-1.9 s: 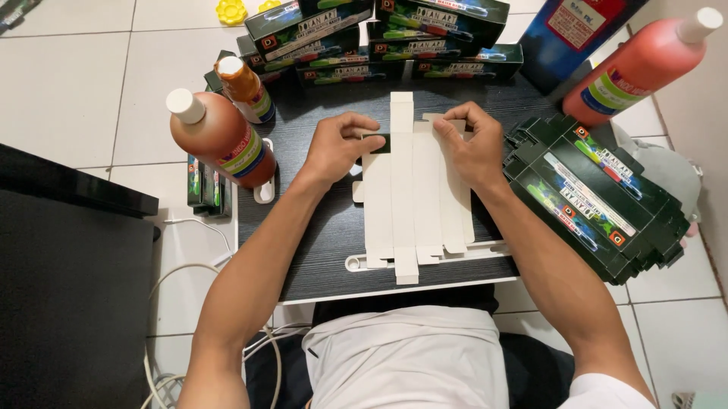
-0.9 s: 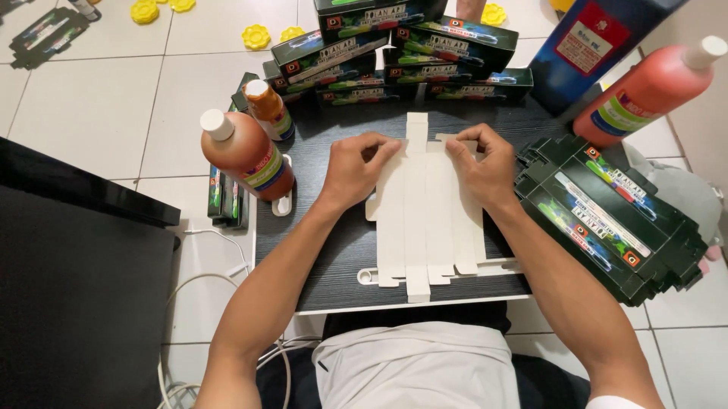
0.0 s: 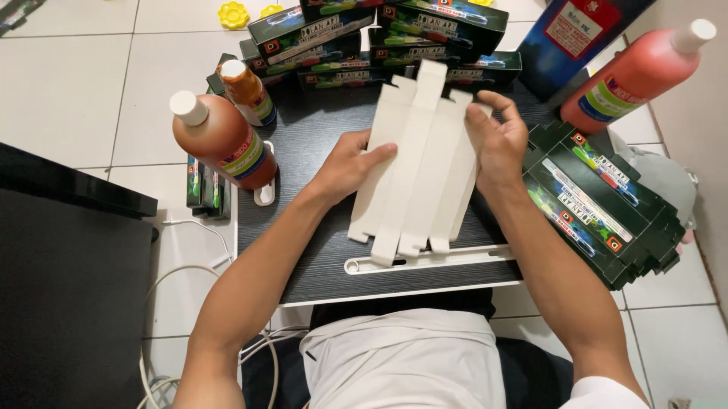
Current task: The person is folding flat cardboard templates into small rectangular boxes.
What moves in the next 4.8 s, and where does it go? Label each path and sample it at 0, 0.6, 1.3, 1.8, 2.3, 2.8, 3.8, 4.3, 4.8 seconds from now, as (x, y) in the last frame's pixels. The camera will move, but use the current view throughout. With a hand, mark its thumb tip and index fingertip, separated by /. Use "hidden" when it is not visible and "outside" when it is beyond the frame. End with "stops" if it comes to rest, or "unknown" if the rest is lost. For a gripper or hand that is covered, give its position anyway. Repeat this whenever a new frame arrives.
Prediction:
dark green printed cardboard box template with white inside: (416, 167) (409, 168) (396, 161) (414, 157) (431, 143) (449, 157) (438, 170) (421, 150) (413, 162)
left hand: (397, 144)/(391, 156) (416, 168)/(410, 140) (416, 153)/(404, 125) (425, 182)/(424, 183) (421, 208)/(424, 201) (433, 224)/(432, 222) (447, 199)/(442, 217) (437, 179)/(421, 180) (435, 171)/(408, 172)
right hand: (470, 108)/(482, 98) (418, 126)/(436, 100) (396, 144)/(426, 95) (419, 117)/(428, 128) (442, 98)/(452, 120) (483, 88)/(464, 107) (473, 100)/(455, 148) (416, 123)/(447, 94) (434, 141)/(427, 111)

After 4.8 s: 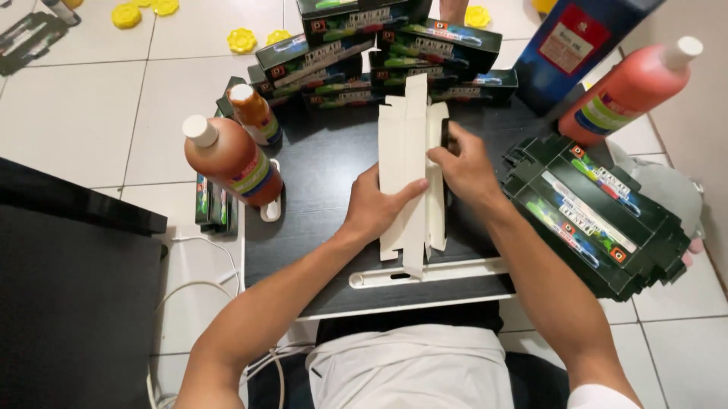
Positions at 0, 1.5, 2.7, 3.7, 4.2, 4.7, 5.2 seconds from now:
dark green printed cardboard box template with white inside: (412, 176) (425, 194) (415, 168) (410, 173) (411, 176) (419, 180) (423, 187)
left hand: (433, 185)/(407, 186) (406, 156)/(386, 123) (422, 189)/(404, 162) (404, 190)/(408, 174) (409, 191)/(386, 183) (413, 196)/(407, 163) (418, 204)/(418, 184)
right hand: (432, 156)/(424, 127) (427, 143)/(427, 120) (448, 153)/(446, 167) (433, 179)/(428, 184) (436, 178)/(423, 186) (439, 176)/(426, 199) (439, 173)/(440, 183)

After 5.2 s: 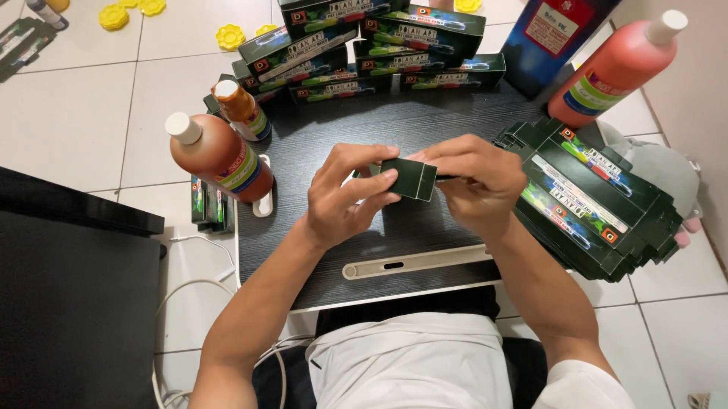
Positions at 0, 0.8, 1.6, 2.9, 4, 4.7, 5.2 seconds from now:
dark green printed cardboard box template with white inside: (406, 177) (412, 172) (398, 140) (403, 140) (399, 135) (455, 149) (395, 145)
left hand: (402, 194)/(401, 174) (411, 205)/(403, 198) (404, 182)/(392, 180) (405, 181)/(386, 173) (404, 179)/(385, 169) (435, 258)/(430, 174) (418, 191)/(381, 128)
right hand: (422, 162)/(423, 172) (443, 150)/(454, 127) (404, 166)/(410, 157) (405, 169)/(408, 178) (413, 158)/(404, 170) (485, 111)/(456, 99) (406, 127)/(396, 115)

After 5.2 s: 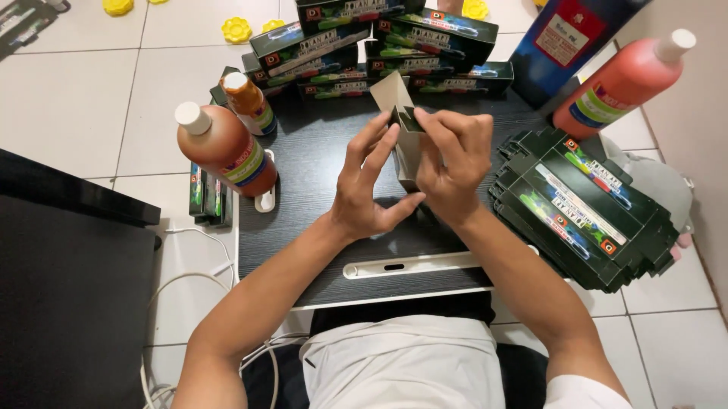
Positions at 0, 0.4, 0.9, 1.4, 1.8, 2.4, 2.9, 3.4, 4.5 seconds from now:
dark green printed cardboard box template with white inside: (408, 142) (411, 155) (410, 158) (410, 153) (407, 153) (400, 153) (398, 161) (417, 159) (414, 152)
left hand: (429, 190)/(395, 124) (433, 192)/(400, 142) (402, 175)/(407, 140) (404, 168)/(410, 143) (407, 170)/(414, 141) (408, 176)/(402, 161) (403, 184)/(365, 173) (415, 171)/(413, 157) (405, 173)/(401, 168)
right hand: (420, 125)/(411, 112) (447, 148)/(429, 148) (442, 146)/(429, 150) (435, 146)/(427, 151) (425, 154)/(419, 159) (426, 168)/(424, 150) (422, 176)/(424, 158) (430, 168)/(430, 146) (420, 191)/(429, 183)

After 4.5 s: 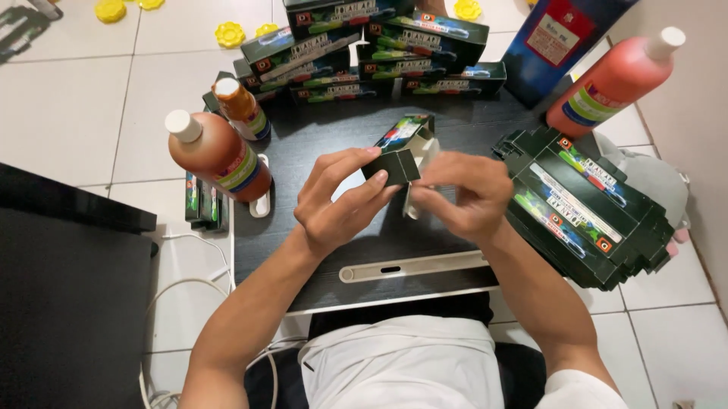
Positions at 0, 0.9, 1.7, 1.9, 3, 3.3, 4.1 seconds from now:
dark green printed cardboard box template with white inside: (403, 156) (406, 140) (395, 107) (396, 104) (391, 103) (380, 99) (405, 115)
left hand: (394, 177)/(389, 172) (402, 185)/(406, 191) (397, 182)/(406, 182) (397, 182)/(402, 184) (400, 181)/(396, 191) (396, 170)/(390, 186) (350, 119)/(319, 99)
right hand: (409, 194)/(418, 186) (424, 180)/(427, 163) (406, 177)/(411, 174) (405, 177)/(408, 177) (397, 181)/(406, 177) (404, 171)/(412, 151) (434, 148)/(441, 123)

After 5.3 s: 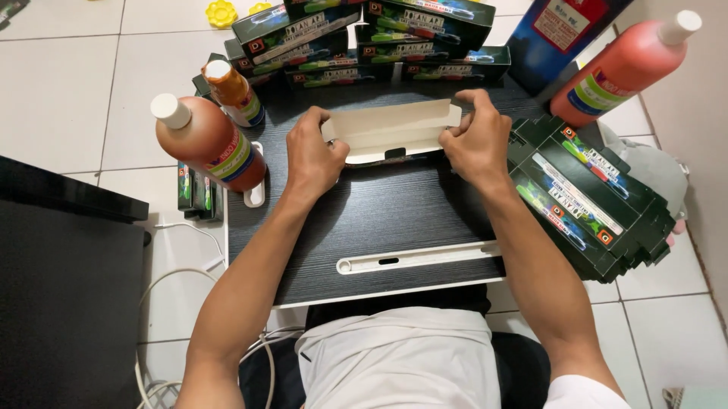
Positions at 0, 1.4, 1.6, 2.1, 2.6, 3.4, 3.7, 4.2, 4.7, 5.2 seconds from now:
left hand: (334, 145)/(331, 120) (335, 122)/(334, 116) (338, 120)/(335, 118) (346, 116)/(336, 110) (345, 110)/(338, 104) (360, 131)/(349, 115) (361, 135)/(349, 120) (361, 146)/(349, 125) (356, 145)/(348, 125) (353, 145)/(350, 128)
right hand: (455, 135)/(459, 100) (443, 118)/(446, 109) (445, 114)/(449, 115) (443, 109)/(443, 103) (444, 114)/(443, 104) (424, 133)/(441, 114) (410, 142)/(439, 115) (433, 143)/(439, 120) (444, 138)/(441, 119) (446, 138)/(445, 118)

